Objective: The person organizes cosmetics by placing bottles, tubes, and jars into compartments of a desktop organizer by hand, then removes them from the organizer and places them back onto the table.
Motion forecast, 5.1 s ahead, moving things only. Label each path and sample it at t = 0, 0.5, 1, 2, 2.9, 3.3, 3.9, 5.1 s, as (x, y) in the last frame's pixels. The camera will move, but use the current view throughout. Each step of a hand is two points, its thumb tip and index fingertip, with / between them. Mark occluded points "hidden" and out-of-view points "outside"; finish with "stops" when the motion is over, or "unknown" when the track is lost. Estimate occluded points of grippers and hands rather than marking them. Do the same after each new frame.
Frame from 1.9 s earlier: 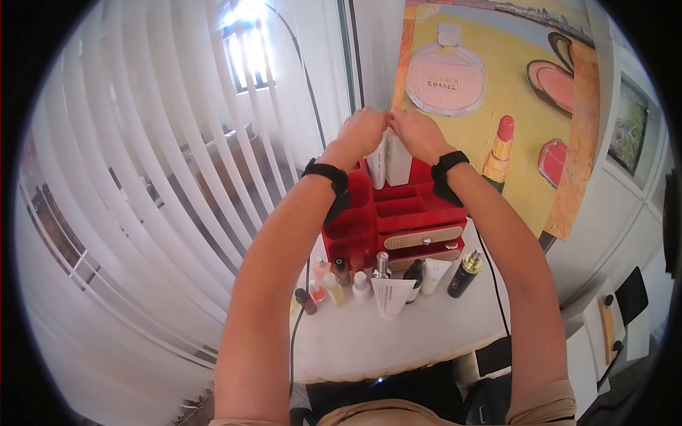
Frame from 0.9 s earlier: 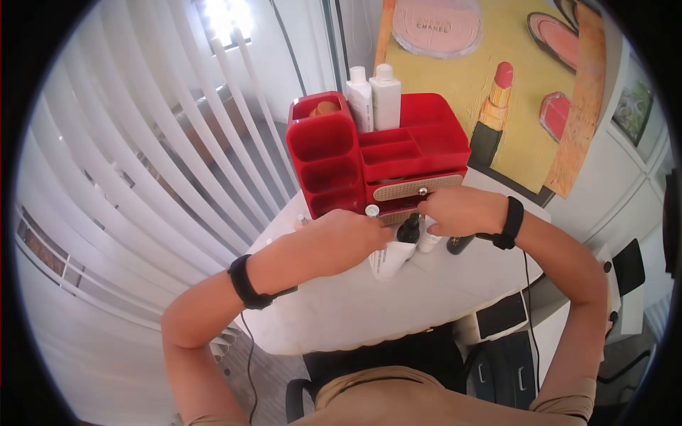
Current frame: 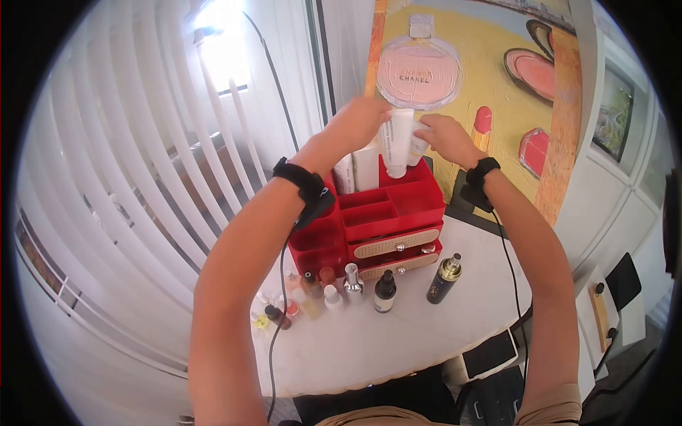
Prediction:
large white tube: (397, 142) (391, 157) (384, 158) stops
dark dropper bottle with white label: (385, 292) (385, 292) (385, 295) (418, 160) (411, 167) (404, 153) stops
black bottle with gold pump: (443, 280) (443, 280) (442, 278) (422, 140) (413, 142) stops
shiny silver pump bottle: (353, 283) (353, 283) (353, 283) (353, 283) (353, 283) (353, 283) (394, 193) (398, 168)
small white pump bottle: (332, 299) (332, 299) (332, 299) (332, 299) (332, 299) (332, 299) (335, 297) (405, 193)
left hand: (390, 114)/(385, 114) (386, 136)/(381, 135) (394, 291)/(392, 276) (423, 131)/(419, 128) (405, 148)/(407, 145) (371, 215)/(367, 212) (335, 285)/(332, 281) (336, 213)/(332, 207)
right hand: (418, 132)/(423, 128) (407, 144)/(402, 140) (444, 282)/(443, 256) (413, 144)/(415, 128) (408, 165)/(412, 157) (367, 274)/(365, 252) (391, 172)/(401, 174) (401, 209)/(405, 184)

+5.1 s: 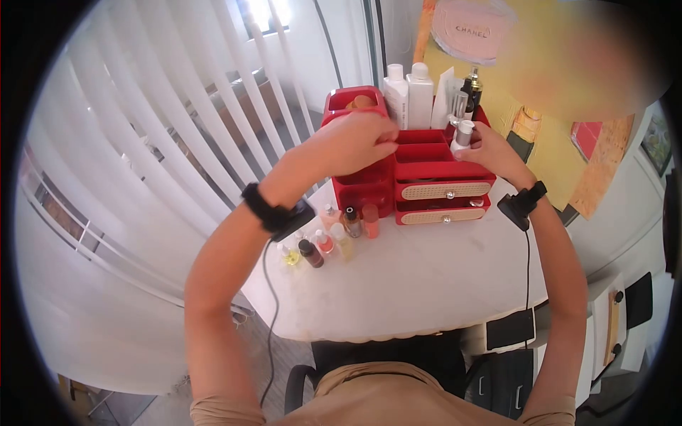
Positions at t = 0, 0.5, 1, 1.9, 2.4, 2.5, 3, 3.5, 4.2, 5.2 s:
coral pink bottle: (371, 220) (370, 223) (484, 133) (494, 141) (473, 117) stops
pale yellow frosted bottle: (342, 242) (349, 243) (389, 203) (477, 144) (479, 134) stops
amber glass bottle with black cap: (352, 222) (352, 222) (352, 222) (352, 222) (352, 222) (352, 222) (351, 221) (510, 137) (492, 119) hidden
peach perfume bottle: (330, 217) (330, 217) (330, 217) (330, 217) (330, 217) (330, 217) (335, 225) (367, 183) (486, 141) (486, 147)
left hand: (392, 146)/(388, 139) (345, 238)/(343, 233) (383, 182)/(381, 176) (485, 123)/(480, 120) (370, 154)/(365, 156) (330, 186)/(328, 184) (329, 213)/(331, 207) (356, 170)/(355, 166) (478, 120)/(476, 116) (319, 163)/(319, 152)
right hand: (457, 155)/(462, 131) (373, 221)/(369, 199) (495, 116)/(499, 109) (496, 143)/(487, 128) (484, 153)/(475, 138) (498, 136)/(495, 117) (349, 221)/(348, 209) (518, 122)/(517, 118) (507, 134)/(501, 113) (506, 145)/(504, 119)

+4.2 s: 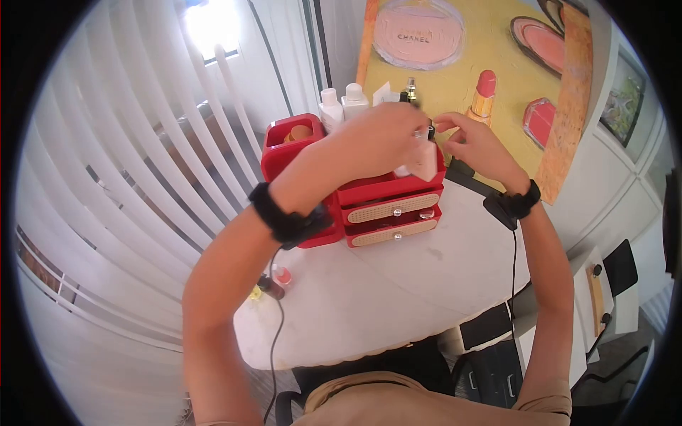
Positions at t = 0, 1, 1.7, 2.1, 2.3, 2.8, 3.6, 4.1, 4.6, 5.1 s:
small brown bottle with black cap: (271, 288) (271, 288) (273, 287) (317, 164) (340, 174) (345, 171) stops
pink nail polish with white cap: (281, 276) (281, 276) (283, 277) (343, 137) (342, 144) (338, 159) stops
small yellow bottle with white cap: (256, 292) (256, 292) (256, 292) (256, 292) (256, 292) (256, 292) (294, 264) (323, 230) (349, 200) (374, 172)
small clear bottle with white cap: (255, 272) (255, 272) (255, 272) (255, 272) (255, 272) (255, 272) (331, 235) (341, 201) (349, 177) (356, 156)
left hand: (412, 138)/(410, 133) (257, 205)/(257, 193) (266, 282)/(269, 274) (307, 154)/(306, 141) (340, 159)/(343, 152) (252, 224)/(253, 211) (280, 259)/(284, 251) (372, 166)/(375, 163) (371, 164)/(371, 163) (376, 352)/(386, 352)
right hand: (448, 144)/(440, 123) (450, 153)/(446, 127) (285, 274)/(281, 267) (346, 130)/(349, 121) (344, 138)/(340, 138) (334, 153)/(327, 142) (332, 223)/(330, 216) (378, 132)/(376, 128) (358, 126)/(356, 116) (319, 372)/(290, 339)

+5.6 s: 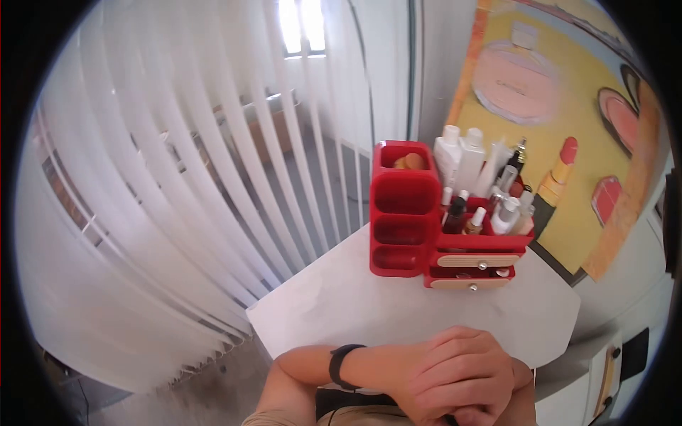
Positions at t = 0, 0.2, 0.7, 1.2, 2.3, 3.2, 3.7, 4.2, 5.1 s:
small brown bottle with black cap: (455, 215) (455, 215) (455, 215) (455, 215) (442, 213) (315, 280) stops
pink nail polish with white cap: (445, 202) (445, 202) (445, 202) (445, 202) (445, 202) (445, 202) (445, 202) (448, 198) (331, 286)
small yellow bottle with white cap: (474, 223) (474, 223) (474, 223) (474, 223) (474, 223) (365, 276) (356, 269) stops
small clear bottle with white cap: (462, 199) (462, 199) (462, 199) (462, 199) (462, 199) (462, 199) (462, 199) (458, 206) (347, 295)
round jar with tan lid: (409, 162) (409, 162) (409, 157) (409, 152) (332, 265) stops
left hand: (428, 405)/(429, 386) (459, 384)/(468, 373) (429, 164)/(414, 161) (417, 140)/(400, 128) (445, 189)/(439, 186) (316, 280)/(314, 271) (315, 283)/(315, 272) (312, 282)/(311, 263) (310, 290)/(303, 262)
right hand: (444, 412)/(424, 398) outside/(425, 417) unknown

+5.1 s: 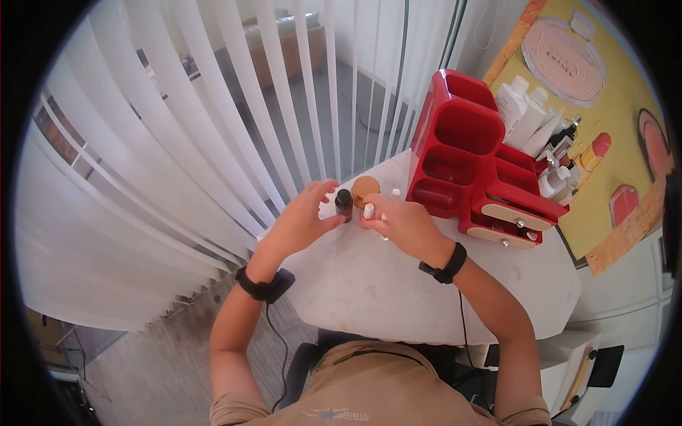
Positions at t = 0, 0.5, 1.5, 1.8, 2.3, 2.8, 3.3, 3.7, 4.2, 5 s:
shiny silver pump bottle: (553, 154) (553, 154) (553, 154) (553, 154) (553, 154) (553, 154) (553, 154) (561, 156) (381, 230) (378, 228)
small white pump bottle: (553, 182) (553, 182) (424, 216) (426, 210) stops
pale yellow frosted bottle: (568, 182) (568, 182) (568, 182) (568, 182) (565, 180) (473, 204) (346, 234) stops
small clear bottle with white cap: (385, 228) (400, 218) stops
left hand: (342, 217)/(337, 184) (338, 221)/(337, 190) (356, 235)/(364, 215) (353, 240)/(362, 217) (371, 244)/(382, 222) (329, 241)/(331, 217) (325, 253)/(330, 231) (359, 263)/(367, 241) (337, 260)/(346, 239) (377, 272)/(387, 252)
right hand: (372, 218)/(379, 214) (439, 217)/(438, 195) (430, 210)/(428, 203) (510, 190)/(511, 171) (583, 167)/(584, 163) (368, 244)/(363, 233) (510, 169)/(511, 142) (568, 146)/(569, 133) (388, 234)/(385, 218) (563, 184)/(568, 178)

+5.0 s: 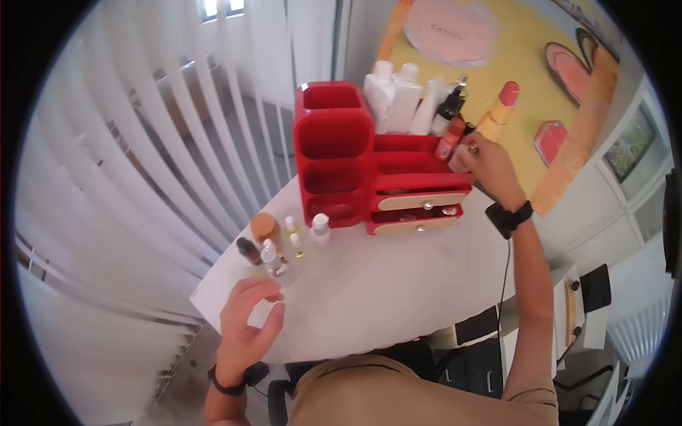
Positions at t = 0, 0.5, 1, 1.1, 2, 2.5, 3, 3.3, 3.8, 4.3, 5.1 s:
white lotion bottle with printed text: (378, 96) (378, 96) (378, 96) (378, 96) (378, 96) (378, 96) (378, 96) (378, 96) (380, 93) (324, 244) (267, 303)
coral pink bottle: (450, 140) (450, 140) (450, 140) (448, 141) (346, 232) stops
amber glass bottle with black cap: (468, 131) (468, 131) (468, 131) (468, 131) (468, 131) (457, 142) (336, 260) stops
peach perfume bottle: (461, 159) (321, 252) (307, 262) stops
left hand: (279, 305)/(275, 286) (275, 310)/(274, 292) (277, 308)/(274, 290) (285, 309)/(282, 291) (277, 321)/(280, 303) (286, 315)/(286, 297) (273, 318)/(274, 301) (276, 313)/(273, 295) (271, 326)/(270, 310) (241, 311)/(234, 295) (234, 317)/(223, 303)
right hand: (463, 150)/(469, 142) (329, 260)/(325, 249) (415, 162)/(417, 146) (455, 122)/(460, 107) (352, 233)/(349, 209) (460, 134)/(464, 120) (337, 272)/(334, 255) (394, 137)/(396, 113) (376, 64)/(387, 60) (352, 230)/(333, 196) (397, 58)/(404, 51)

